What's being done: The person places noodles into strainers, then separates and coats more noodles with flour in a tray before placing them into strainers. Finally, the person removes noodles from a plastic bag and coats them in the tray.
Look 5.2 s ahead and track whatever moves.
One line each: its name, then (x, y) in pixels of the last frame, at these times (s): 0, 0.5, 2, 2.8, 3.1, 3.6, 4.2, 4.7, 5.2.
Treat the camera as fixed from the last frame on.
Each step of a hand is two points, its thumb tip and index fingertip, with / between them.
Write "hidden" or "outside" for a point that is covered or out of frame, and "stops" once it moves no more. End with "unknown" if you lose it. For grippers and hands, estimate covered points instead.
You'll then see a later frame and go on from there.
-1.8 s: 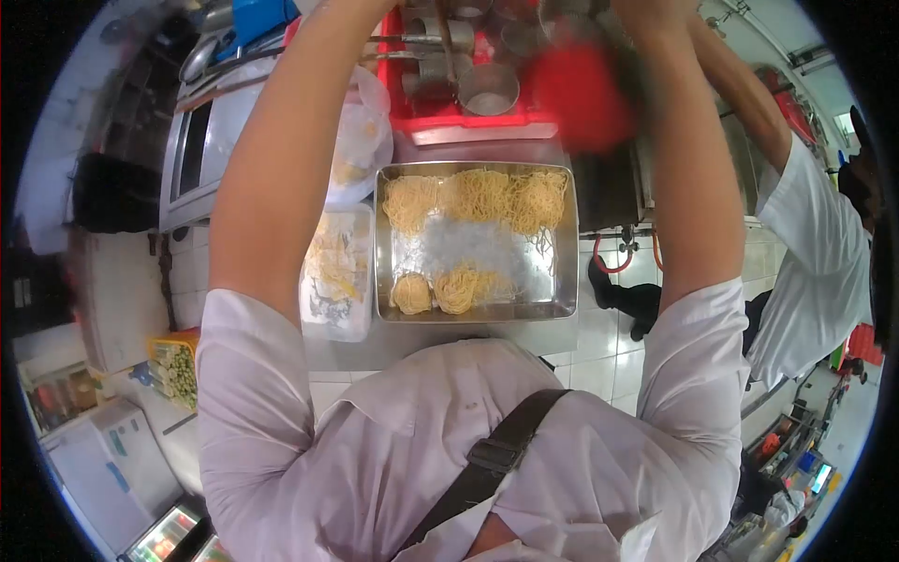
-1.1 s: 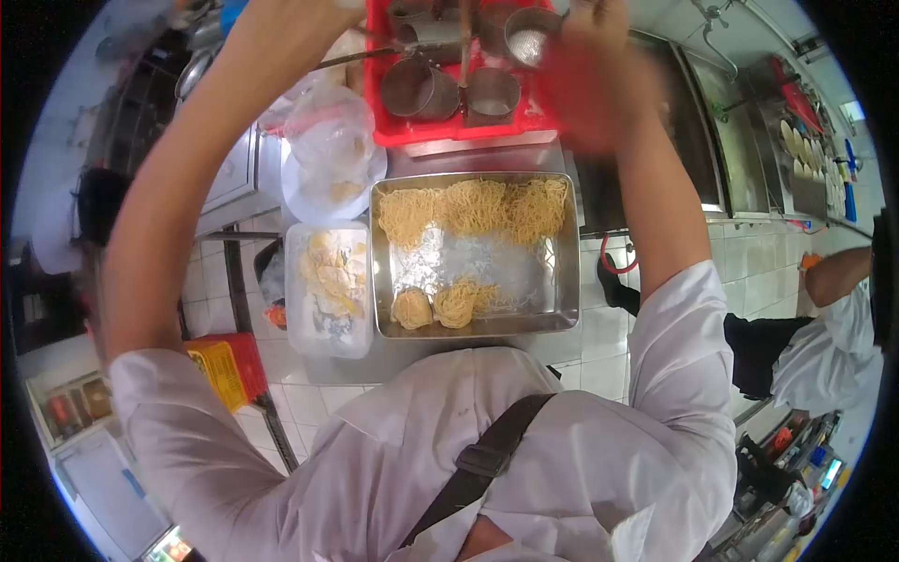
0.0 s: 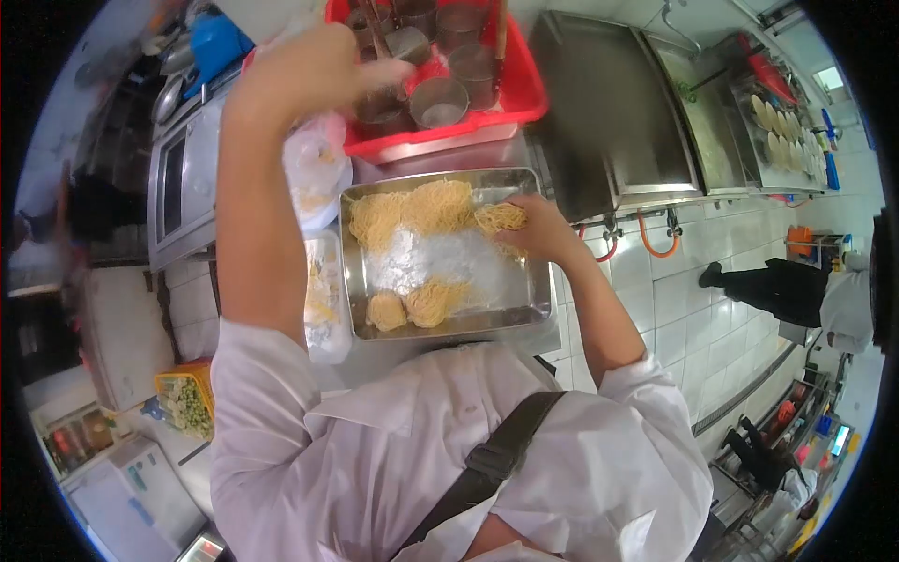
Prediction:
loose yellow noodle portion: (500, 218) (608, 44) hidden (439, 112) stops
loose yellow noodle portion: (438, 207) (438, 207) (479, 78) (474, 71) stops
left hand: (399, 61)/(379, 51) outside/(507, 9) (417, 68)/(400, 56) outside outside outside/(466, 3) outside/(451, 2) (457, 4)/(451, 7) outside
right hand: (502, 233)/(508, 202) (600, 62)/(608, 44) (476, 109)/(473, 80) (478, 67)/(469, 52) (485, 53)/(488, 44) (472, 70)/(473, 57) (484, 45)/(488, 39) (484, 22)/(487, 14) (446, 88)/(468, 88)

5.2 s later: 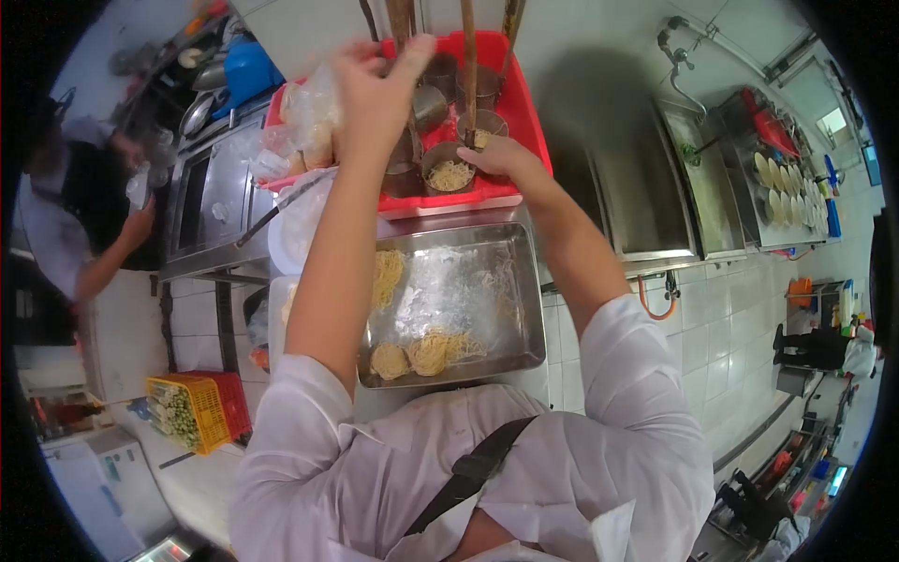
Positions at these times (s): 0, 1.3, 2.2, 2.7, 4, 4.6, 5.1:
loose yellow noodle portion: (386, 277) (386, 277) (365, 287) (405, 279) (398, 170) (400, 177) (400, 183)
wooden-handled metal noodle strainer: (403, 176) (391, 177) (376, 175) (376, 175) (385, 172) (385, 180) (399, 172)
left hand: (408, 44)/(397, 68) (414, 76)/(403, 111) (308, 211)/(327, 209) (352, 87)/(351, 84) (343, 75)/(348, 71) (340, 103)/(341, 100) (381, 317)/(385, 304)
right hand: (459, 153)/(480, 153) (492, 109)/(499, 99) (372, 299)/(369, 271) (409, 307)/(410, 271) (385, 149)/(389, 137) (402, 149)/(402, 139) (430, 342)/(411, 318)

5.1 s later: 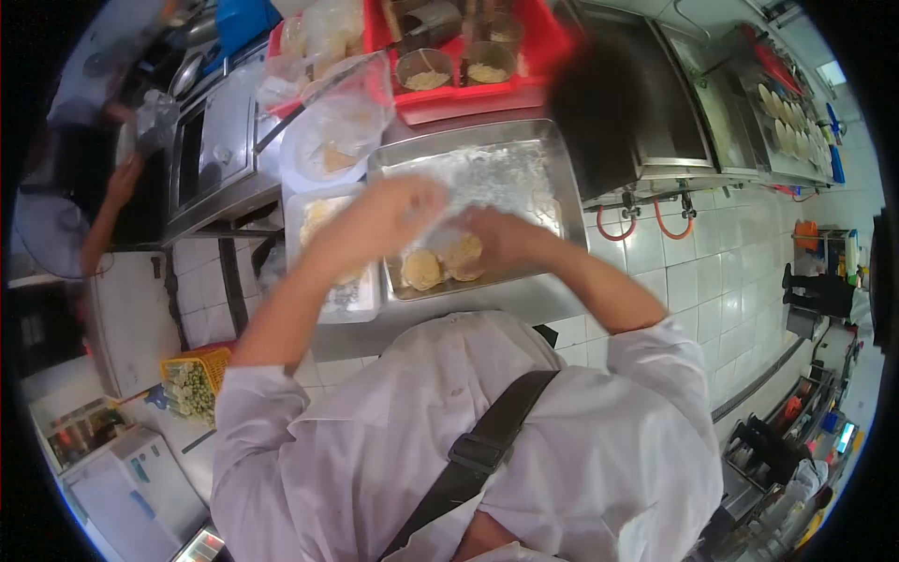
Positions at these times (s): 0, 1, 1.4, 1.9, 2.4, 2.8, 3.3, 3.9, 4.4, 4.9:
large yellow noodle bundle: (462, 256) (508, 206) (503, 186) (516, 194) (478, 209) (493, 201) (471, 178) (533, 129) (484, 192) (471, 177)
left hand: (429, 192)/(431, 182) (482, 191)/(457, 183) (484, 213)/(479, 193) (508, 192)/(512, 166) (460, 211)/(458, 197) (466, 193)/(466, 175) (372, 132)/(352, 127) (474, 97)/(465, 88) (483, 221)/(472, 216) (421, 153)/(422, 143)
right hand: (473, 237)/(451, 212) (546, 164)/(531, 152) (551, 187)/(540, 166) (539, 191)/(529, 169) (527, 206)/(520, 196) (538, 185)/(533, 167) (517, 176)/(498, 162) (583, 38)/(596, 23) (518, 234)/(516, 221) (525, 180)/(522, 168)

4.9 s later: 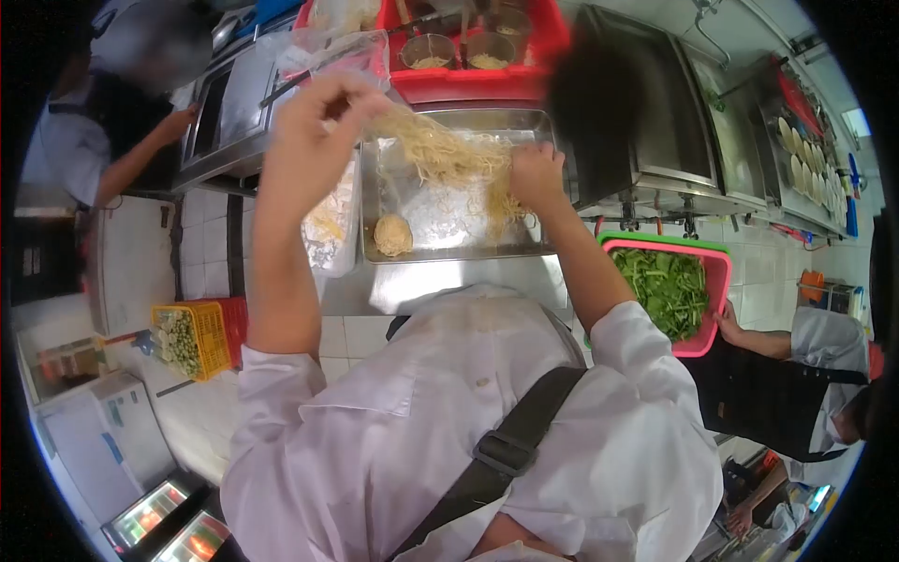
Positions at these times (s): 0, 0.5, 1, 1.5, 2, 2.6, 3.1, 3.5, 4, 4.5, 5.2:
large yellow noodle bundle: (452, 152) (468, 162) (408, 203) (438, 178) (428, 176) (429, 165) (412, 151) (401, 185) (464, 199) (491, 201) (480, 191)
left hand: (380, 106)/(384, 98) (456, 176)/(460, 150) (341, 62)/(346, 52) (430, 154)/(438, 134) (433, 146)/(448, 110) (408, 138)/(416, 127) (386, 115)/(396, 105) (394, 125)/(400, 113) (408, 235)/(408, 212) (392, 187)/(385, 163) unknown
right hand: (511, 165)/(511, 154) (465, 103)/(462, 87) (464, 147)/(464, 140) (446, 179)/(463, 153) (456, 100)/(458, 94) (474, 166)/(476, 157) (488, 167)/(488, 153) (416, 182)/(421, 157) (487, 221)/(466, 178) (511, 216)/(489, 194) (474, 202)/(476, 169)

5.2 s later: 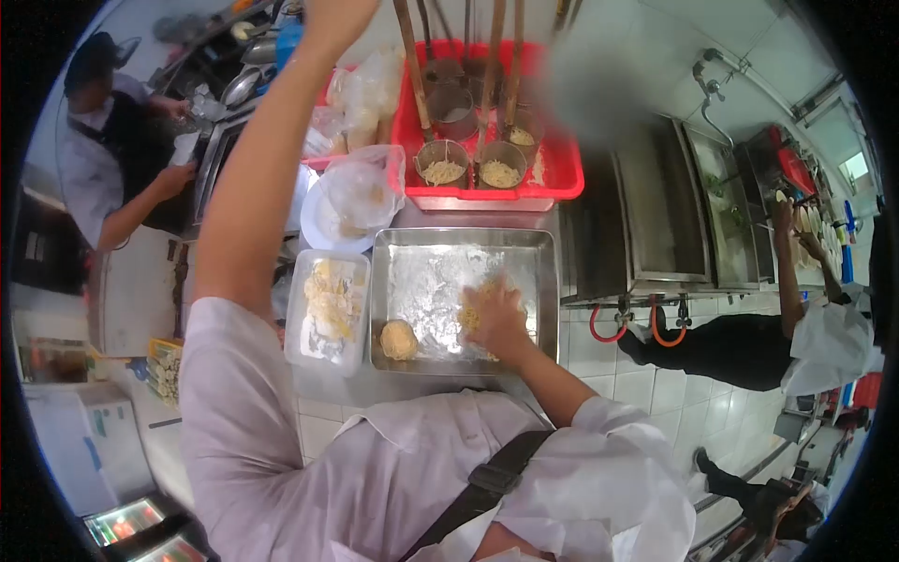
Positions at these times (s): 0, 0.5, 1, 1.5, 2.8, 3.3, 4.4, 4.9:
large yellow noodle bundle: (482, 309) (560, 180) (500, 21) (499, 54) hidden hidden hidden hidden
left hand: outside (424, 11)/(433, 13) (242, 175)/(253, 138) (215, 321)/(218, 297) (235, 332)/(239, 320) (236, 325)/(243, 318) (255, 324)/(261, 316) (249, 343)/(255, 334)
right hand: (475, 319)/(480, 288) (554, 179)/(556, 142) (503, 4)/outside (503, 46)/(507, 39) (495, 86)/(502, 81) (542, 15)/(540, 23) (521, 25)/(534, 29) (540, 13)/(540, 11)

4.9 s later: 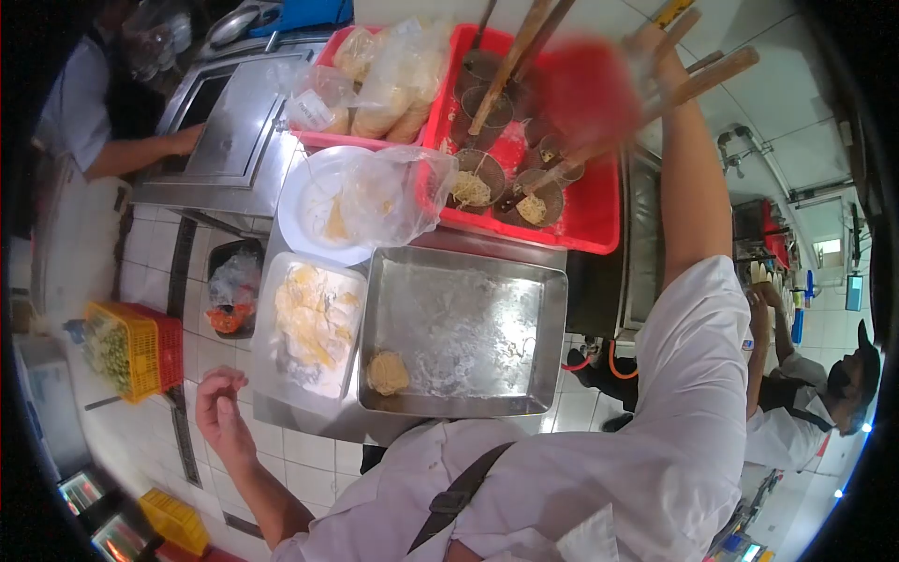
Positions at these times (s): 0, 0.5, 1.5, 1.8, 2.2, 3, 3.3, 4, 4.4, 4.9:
small yellow noodle ball: (386, 372) (386, 372) (444, 364) (466, 362) (472, 366) (489, 377) (464, 376) (463, 378) (475, 379) (517, 384)
left hand: (224, 397)/(226, 379) (288, 405)/(285, 385) (454, 363)/(445, 347) (478, 369)/(465, 349) (488, 372)/(494, 353) (456, 372)/(465, 348) (433, 374)/(445, 353) (432, 374)/(434, 367) (470, 396)/(476, 340) (499, 374)/(495, 351)
right hand: (625, 47)/(624, 45) (596, 138)/(601, 140) (492, 347)/(495, 339) (467, 378)/(473, 353) (478, 356)/(489, 331) (534, 356)/(539, 335) (503, 394)/(508, 379) (501, 356)/(507, 351) (496, 378)/(499, 353) (599, 350)/(589, 340)

